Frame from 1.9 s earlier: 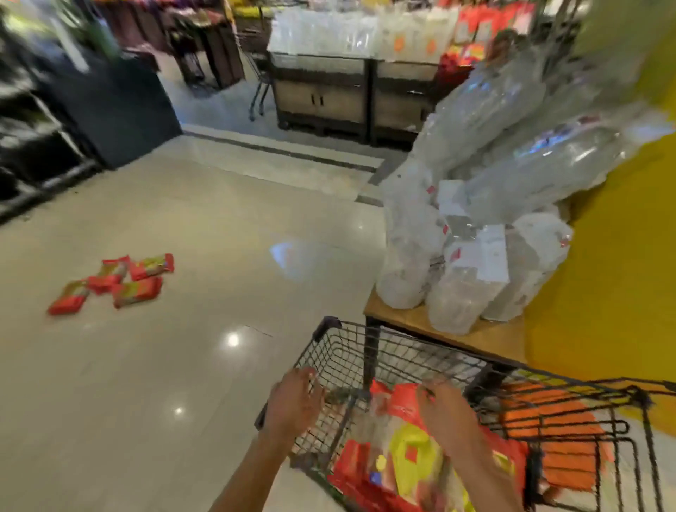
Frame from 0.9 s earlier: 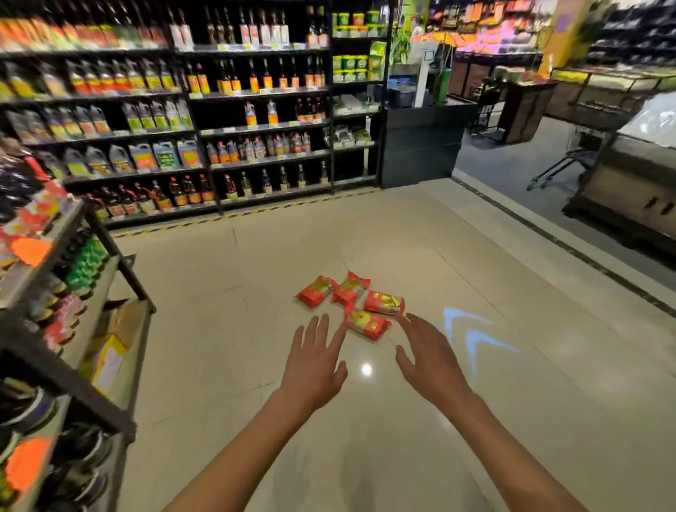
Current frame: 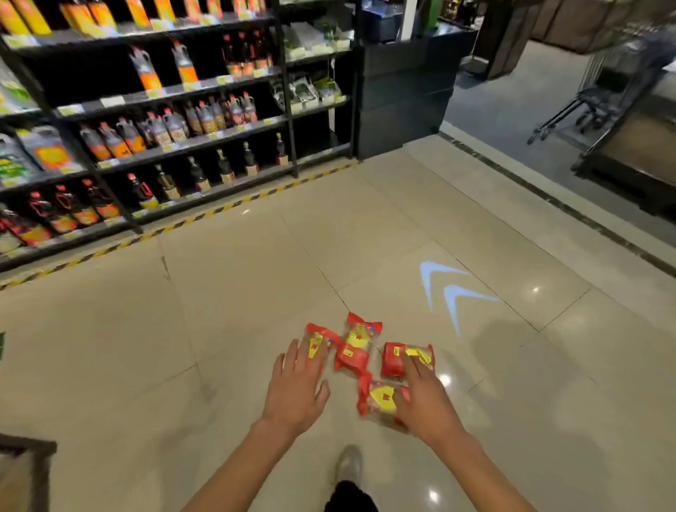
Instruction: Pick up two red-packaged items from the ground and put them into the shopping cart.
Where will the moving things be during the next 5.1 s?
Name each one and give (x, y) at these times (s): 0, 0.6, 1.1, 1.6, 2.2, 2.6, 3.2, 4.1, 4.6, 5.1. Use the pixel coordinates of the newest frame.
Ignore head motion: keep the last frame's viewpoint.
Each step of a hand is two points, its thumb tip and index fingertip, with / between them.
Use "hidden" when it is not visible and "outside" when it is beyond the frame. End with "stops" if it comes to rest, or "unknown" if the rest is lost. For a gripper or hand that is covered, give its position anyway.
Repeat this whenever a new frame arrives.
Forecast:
red pack of paper cups with yellow label: (319, 344) (319, 344) (311, 357) (300, 359) (311, 275) (405, 257) hidden hidden hidden hidden
red pack of paper cups with yellow label: (357, 344) (357, 344) (354, 345) (351, 352) (402, 296) (527, 353) hidden hidden hidden hidden
left hand: (324, 394)/(321, 357) (312, 342)/(309, 333) (311, 354)/(300, 338) (301, 354)/(290, 360) (311, 271)/(296, 275) (402, 250)/(380, 245) unknown
right hand: (397, 391)/(404, 353) (351, 338)/(360, 329) (353, 345)/(369, 343) (350, 348)/(357, 357) (406, 294)/(407, 301) (541, 360)/(543, 371) unknown

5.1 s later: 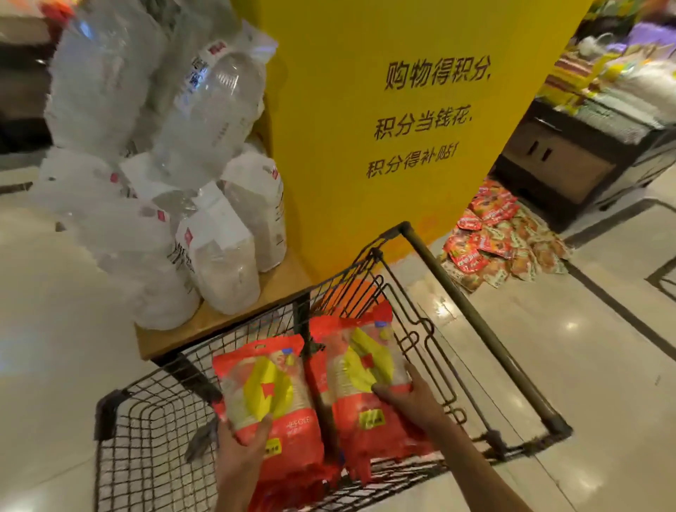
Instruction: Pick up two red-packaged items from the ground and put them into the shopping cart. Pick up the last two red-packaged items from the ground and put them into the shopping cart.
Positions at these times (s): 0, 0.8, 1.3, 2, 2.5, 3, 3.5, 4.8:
red pack of paper cups with yellow label: (269, 410) (294, 416) (288, 419) stops
red pack of paper cups with yellow label: (365, 382) (363, 387) (340, 392) stops
left hand: (275, 414)/(241, 415) (287, 410)/(244, 424) outside unknown
right hand: (374, 395)/(388, 370) (367, 390)/(378, 368) (146, 433)/(135, 372) unknown

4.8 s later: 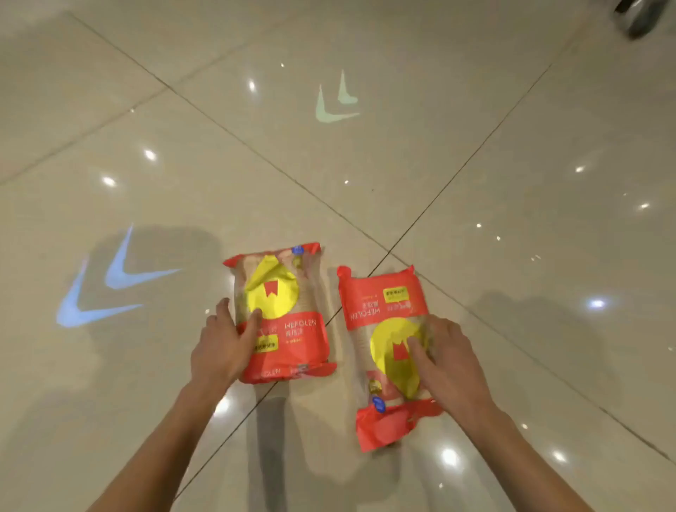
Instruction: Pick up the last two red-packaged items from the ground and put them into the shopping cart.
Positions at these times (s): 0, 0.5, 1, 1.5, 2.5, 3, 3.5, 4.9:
red pack of paper cups with yellow label: (280, 314) (285, 325) (194, 303) hidden hidden hidden hidden outside
red pack of paper cups with yellow label: (389, 354) (390, 350) (468, 338) hidden hidden hidden hidden outside
left hand: (260, 310)/(230, 305) (277, 330)/(270, 338) (131, 296)/(151, 305) unknown
right hand: (410, 340)/(420, 327) (393, 346)/(404, 363) (534, 305)/(508, 329) unknown

